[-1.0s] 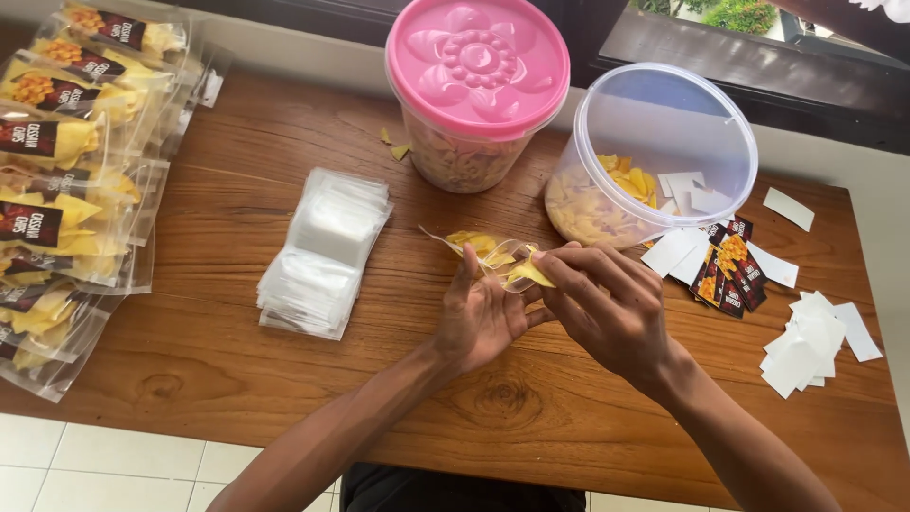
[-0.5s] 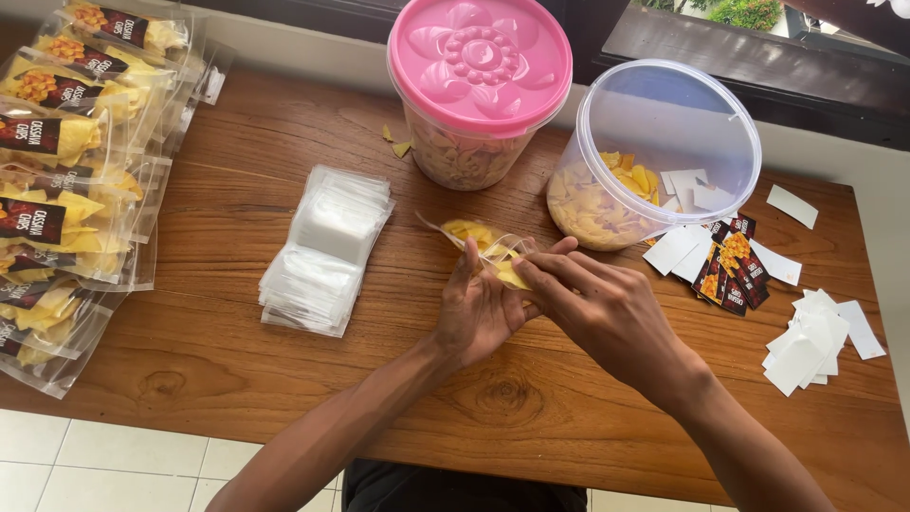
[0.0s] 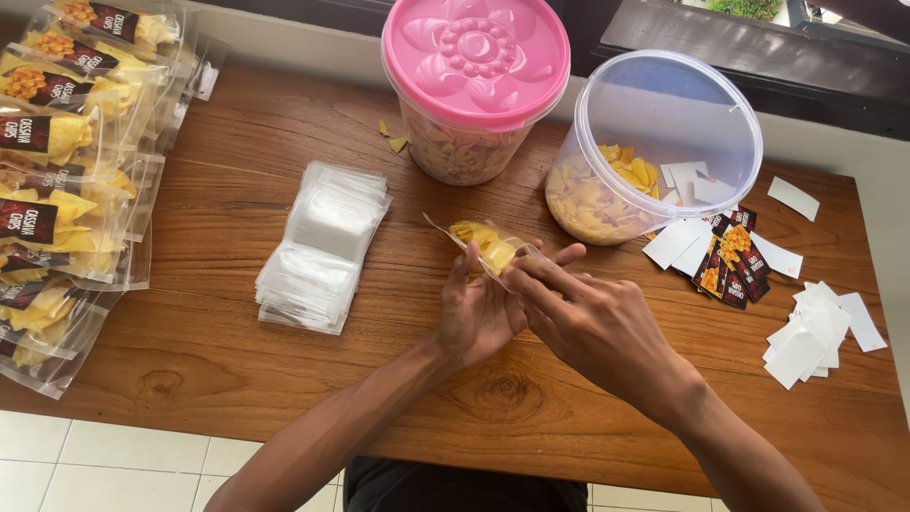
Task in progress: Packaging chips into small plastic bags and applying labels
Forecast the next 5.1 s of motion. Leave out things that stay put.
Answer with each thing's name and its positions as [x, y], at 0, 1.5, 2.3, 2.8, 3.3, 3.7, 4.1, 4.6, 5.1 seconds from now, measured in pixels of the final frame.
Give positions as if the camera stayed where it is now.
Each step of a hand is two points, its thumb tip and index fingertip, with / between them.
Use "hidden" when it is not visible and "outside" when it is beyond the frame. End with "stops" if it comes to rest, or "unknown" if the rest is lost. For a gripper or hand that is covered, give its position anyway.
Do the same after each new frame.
pinch of yellow chips: hidden hidden hidden [622, 160] [642, 162] [525, 261] [507, 258] stops
left hand: [475, 240]/[548, 239] [458, 232]/[537, 242] [454, 234]/[537, 245] [455, 234]/[539, 243] [467, 234]/[544, 242] [486, 243]/[557, 248] [479, 238]/[549, 247] [481, 247]/[555, 248] [476, 240]/[553, 247]
right hand: [526, 300]/[505, 277] [588, 186]/[583, 166] [576, 193]/[569, 186] [628, 160]/[625, 150] [659, 175]/[666, 152] [557, 264]/[546, 252] [520, 271]/[518, 247] [541, 311]/[516, 266] [621, 253]/[590, 240]

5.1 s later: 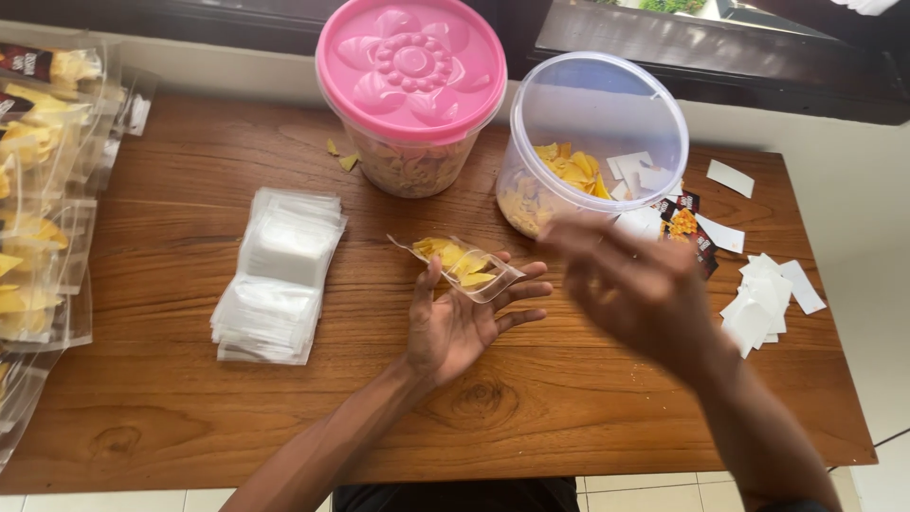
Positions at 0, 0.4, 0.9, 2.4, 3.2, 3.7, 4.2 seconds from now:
small clear plastic bag of chips: [459, 265] [459, 267] [457, 265] [464, 266] [493, 264] [506, 314] [493, 317]
pinch of yellow chips: hidden hidden [568, 168] [475, 276] hidden hidden hidden
left hand: [435, 256]/[513, 254] [427, 258]/[510, 256] [425, 256]/[508, 252] [440, 265]/[516, 263] [490, 341]/[502, 349] [500, 269]/[501, 255] [501, 267]/[501, 260]
right hand: [573, 256]/[543, 247] [569, 197]/[579, 172] [567, 197]/[569, 183] [486, 321]/[481, 290] [542, 267]/[529, 260] [533, 279]/[525, 235] [519, 277]/[517, 280]

